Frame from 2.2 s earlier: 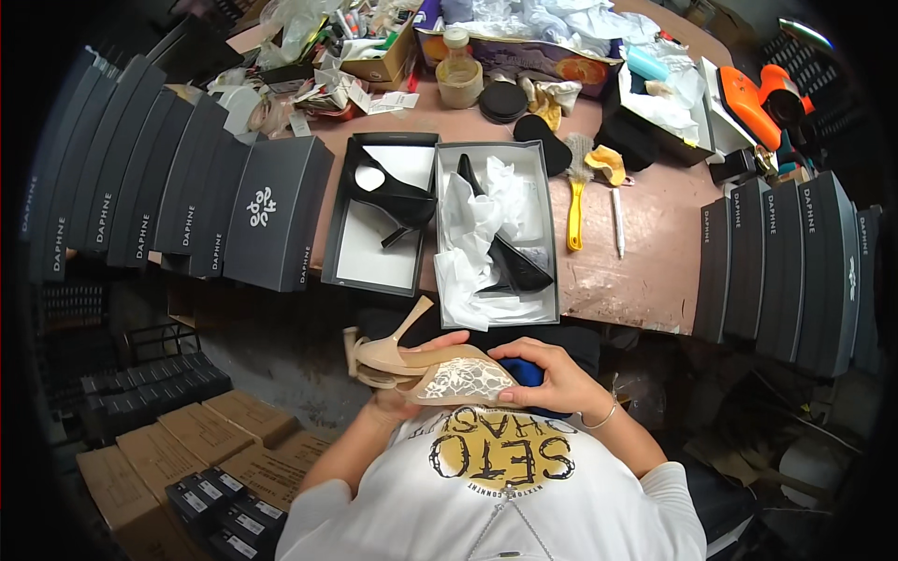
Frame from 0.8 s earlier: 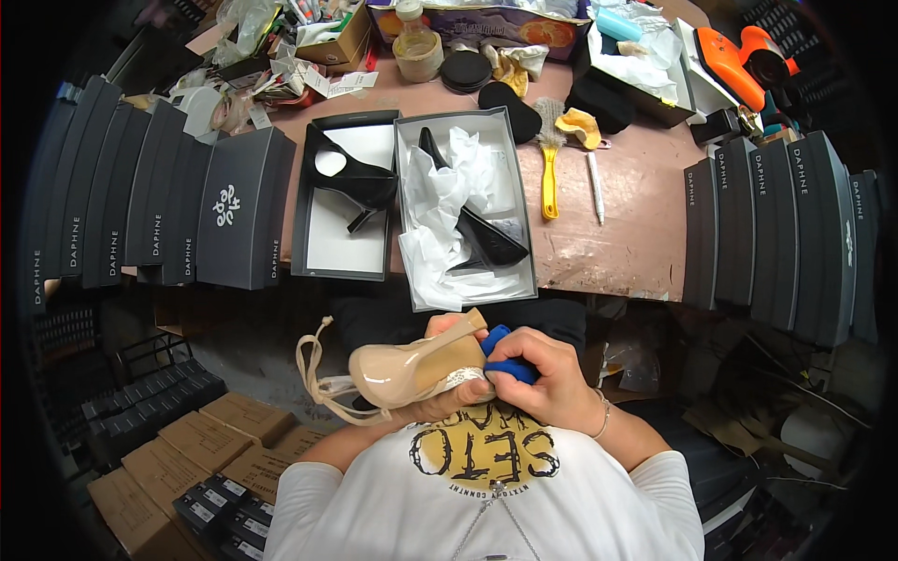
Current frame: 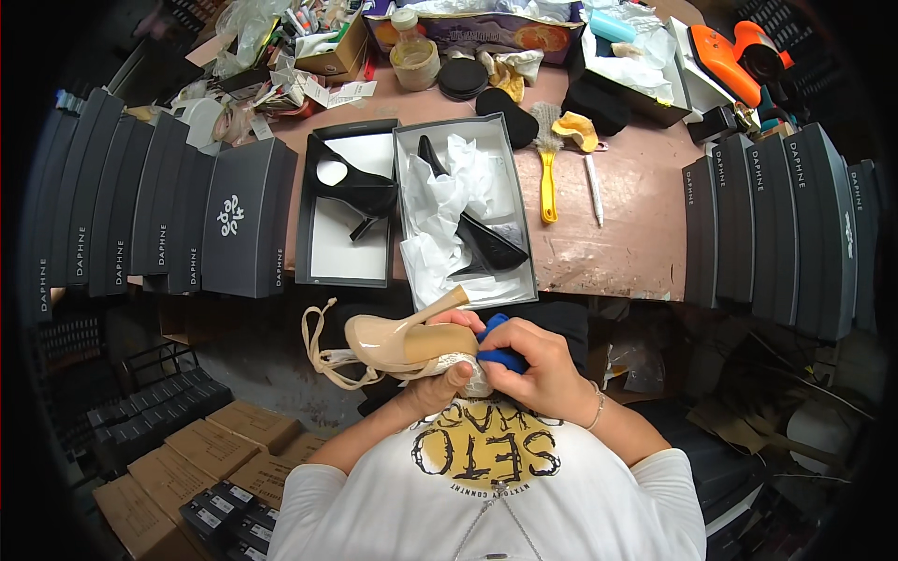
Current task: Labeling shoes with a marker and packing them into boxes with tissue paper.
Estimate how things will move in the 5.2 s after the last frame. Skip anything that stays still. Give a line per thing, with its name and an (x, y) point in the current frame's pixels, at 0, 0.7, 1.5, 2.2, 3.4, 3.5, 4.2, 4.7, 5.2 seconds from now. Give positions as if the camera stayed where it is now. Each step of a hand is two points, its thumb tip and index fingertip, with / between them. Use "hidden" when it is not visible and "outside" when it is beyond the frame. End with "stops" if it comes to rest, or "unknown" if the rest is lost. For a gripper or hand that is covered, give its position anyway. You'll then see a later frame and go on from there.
beige lace high-heeled shoe: (415, 349) (429, 338) (442, 327) (432, 314) (383, 277) (392, 285) (421, 272) (359, 250) (375, 257)
blue cloth: (500, 346) (492, 327) (515, 313) (496, 293) (646, 216) stops
left hand: (471, 376)/(473, 321) (448, 373)/(482, 315) (448, 360)/(485, 309) (454, 354)/(483, 302) (341, 244)/(450, 279) (364, 261)/(453, 294) (321, 254)/(356, 242) (350, 271)/(388, 258) (383, 293)/(356, 241)
right hand: (488, 366)/(487, 347) (495, 359)/(488, 339) (511, 337)/(507, 319) (471, 343)/(462, 325) (632, 209)/(649, 163) (576, 238)/(606, 150) (525, 215)/(493, 230) (411, 381)/(378, 364) (455, 310)/(444, 291)

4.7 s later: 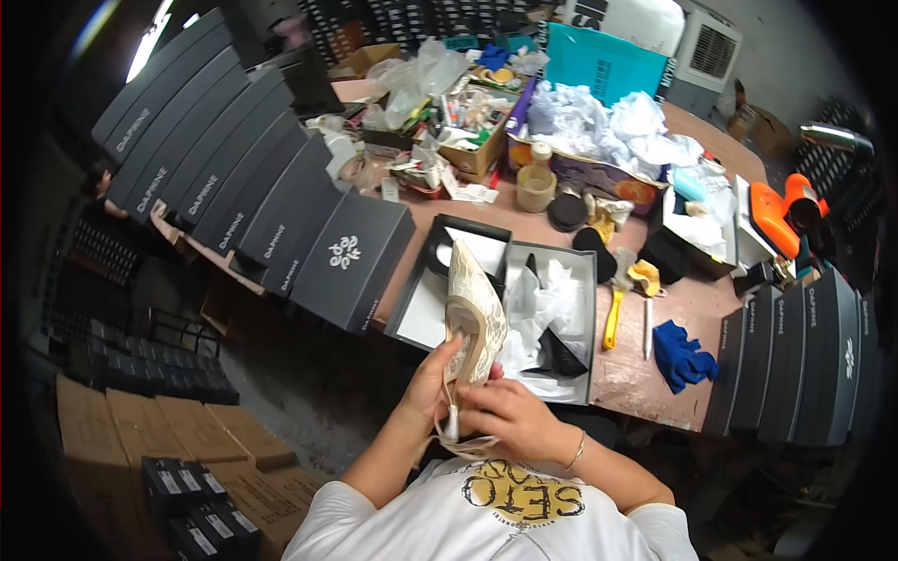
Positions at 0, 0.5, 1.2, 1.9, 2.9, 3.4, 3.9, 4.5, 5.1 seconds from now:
beige lace high-heeled shoe: (473, 325) (476, 335) (459, 333) (419, 319) (343, 355) (356, 354) (316, 380) (359, 422) (186, 393)
white marker pen: (648, 328) (648, 328) (649, 314) (649, 335) (552, 331) (551, 326) (552, 325) (554, 316) (553, 316)
left hand: (457, 339)/(487, 339) (477, 365)/(461, 318) (461, 365)/(441, 322) (407, 329)/(431, 323) (338, 360)/(386, 343) (331, 349)/(387, 327) (286, 413)/(301, 375) (342, 432)/(352, 413) (183, 388)/(188, 383)
right hand: (477, 439)/(463, 414) (528, 394)/(527, 376) (623, 338)/(637, 328) (639, 341)/(640, 338) (546, 346)/(551, 339) (545, 345)/(553, 340) (546, 341)/(554, 340) (551, 338)/(561, 340) (551, 337)/(561, 336)

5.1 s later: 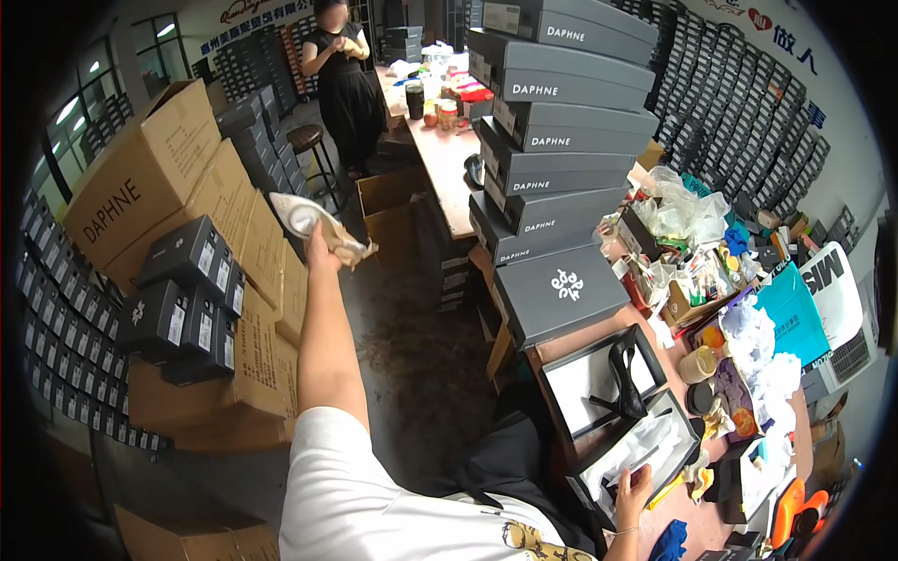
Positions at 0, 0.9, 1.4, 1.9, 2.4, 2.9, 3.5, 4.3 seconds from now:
beige lace high-heeled shoe: (314, 224) (248, 172) (291, 189) (292, 210) (292, 227) (329, 263) (357, 264) (331, 196)
left hand: (318, 219)/(323, 219) (261, 163)/(267, 168) (295, 176)/(298, 180) (291, 198)/(296, 205) (296, 220)/(299, 225) (327, 257)/(336, 258) (370, 277)/(368, 267) (525, 486)/(534, 461)

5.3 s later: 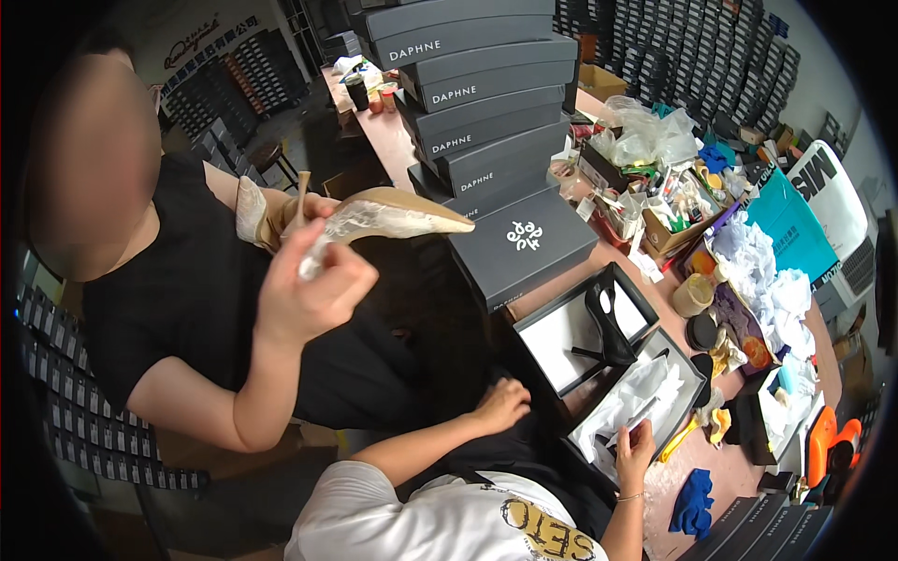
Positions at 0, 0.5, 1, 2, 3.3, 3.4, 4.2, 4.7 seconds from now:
white marker pen: (636, 418) (637, 412) (643, 418) (655, 420) (659, 420) (658, 420) (650, 417) (646, 421)
left hand: (528, 409)/(524, 401) (497, 396)/(490, 396) (532, 399)/(530, 397) (478, 426)/(479, 432) (412, 411)/(418, 411) (412, 408)/(418, 408) (486, 406)/(491, 391) (525, 407)/(511, 383)
right hand: (625, 426)/(629, 430) (621, 424)/(628, 425) (629, 427)/(632, 431) (645, 427)/(649, 425) (646, 433)/(658, 424) (645, 433)/(657, 424) (635, 429)/(642, 428) (634, 432)/(641, 433)

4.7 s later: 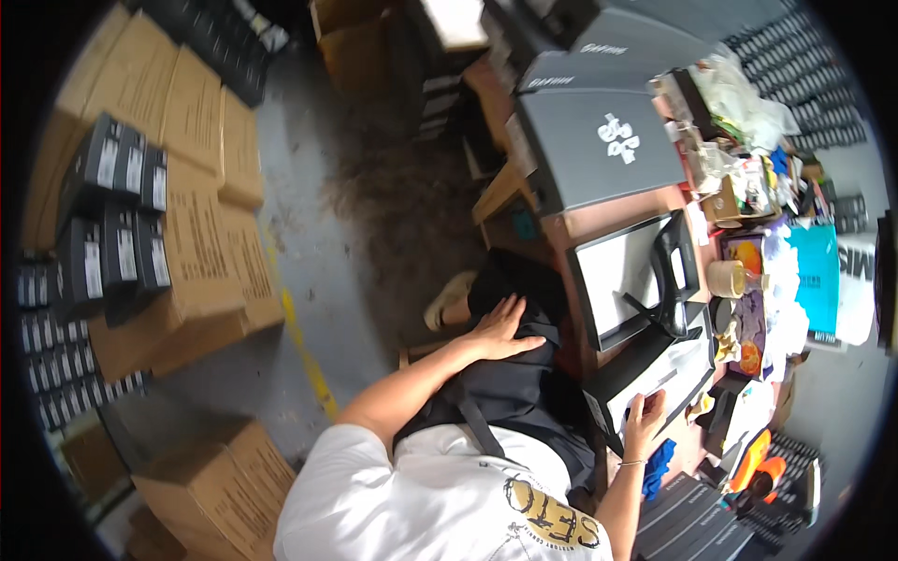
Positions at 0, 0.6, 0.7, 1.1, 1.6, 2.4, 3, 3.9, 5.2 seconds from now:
white marker pen: (655, 388) (647, 383) (649, 381) (658, 417) (645, 419) (651, 423) (672, 425) (623, 372) hidden
large white tissue paper sheet: (645, 386) (645, 386) (645, 386) (645, 386) (646, 360) (649, 354) (647, 350) (641, 354) (641, 354)
left hand: (540, 337)/(518, 295) (504, 302)/(499, 303) (509, 292)/(504, 289) (621, 354)/(627, 336) (616, 389)/(629, 378) (617, 393)/(631, 382) (614, 391)/(627, 382) (625, 349)/(630, 343) (327, 253)/(341, 248)
right hand: (642, 395)/(646, 398) (635, 388)/(640, 394) (635, 386)/(639, 394) (645, 417)/(649, 413) (633, 422)/(639, 416) (657, 427)/(659, 404) (670, 426)/(672, 411) (621, 390)/(629, 369) (629, 374)/(649, 356)

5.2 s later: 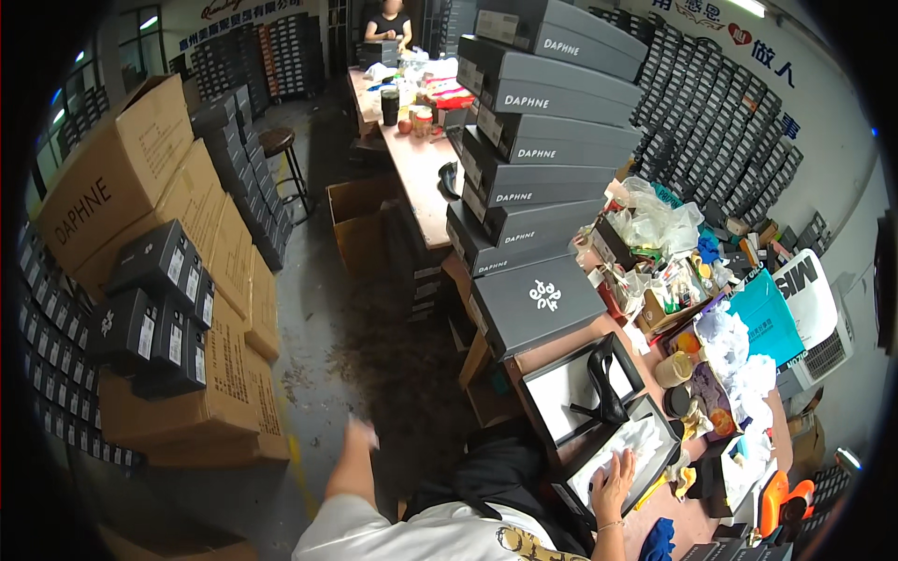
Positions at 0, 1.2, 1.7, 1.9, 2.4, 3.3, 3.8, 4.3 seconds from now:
black leather high-heeled pump: (621, 496) (621, 496) (621, 496) (621, 496) (640, 458) (592, 443) (604, 446) (572, 409)
large white tissue paper sheet: (613, 449) (613, 449) (613, 449) (613, 449) (606, 462) (611, 469) (666, 454) (629, 408)
crumpled white tissue paper: (645, 435) (645, 435) (645, 435) (645, 435) (645, 435) (645, 435) (659, 472) (661, 467)
left hand: (364, 404)/(375, 404) (465, 459)/(460, 459) (480, 420)/(483, 416) (561, 427)/(566, 417) (584, 495)/(593, 483) (602, 411)/(610, 450) (617, 411)/(626, 449) (585, 372)/(603, 399)
right hand: (611, 483)/(625, 464) (608, 488)/(624, 469) (632, 505)/(647, 494) (641, 511)/(659, 501) (622, 488)/(633, 480) (592, 498)/(615, 473) (665, 477)/(671, 472) (668, 479)/(677, 467)

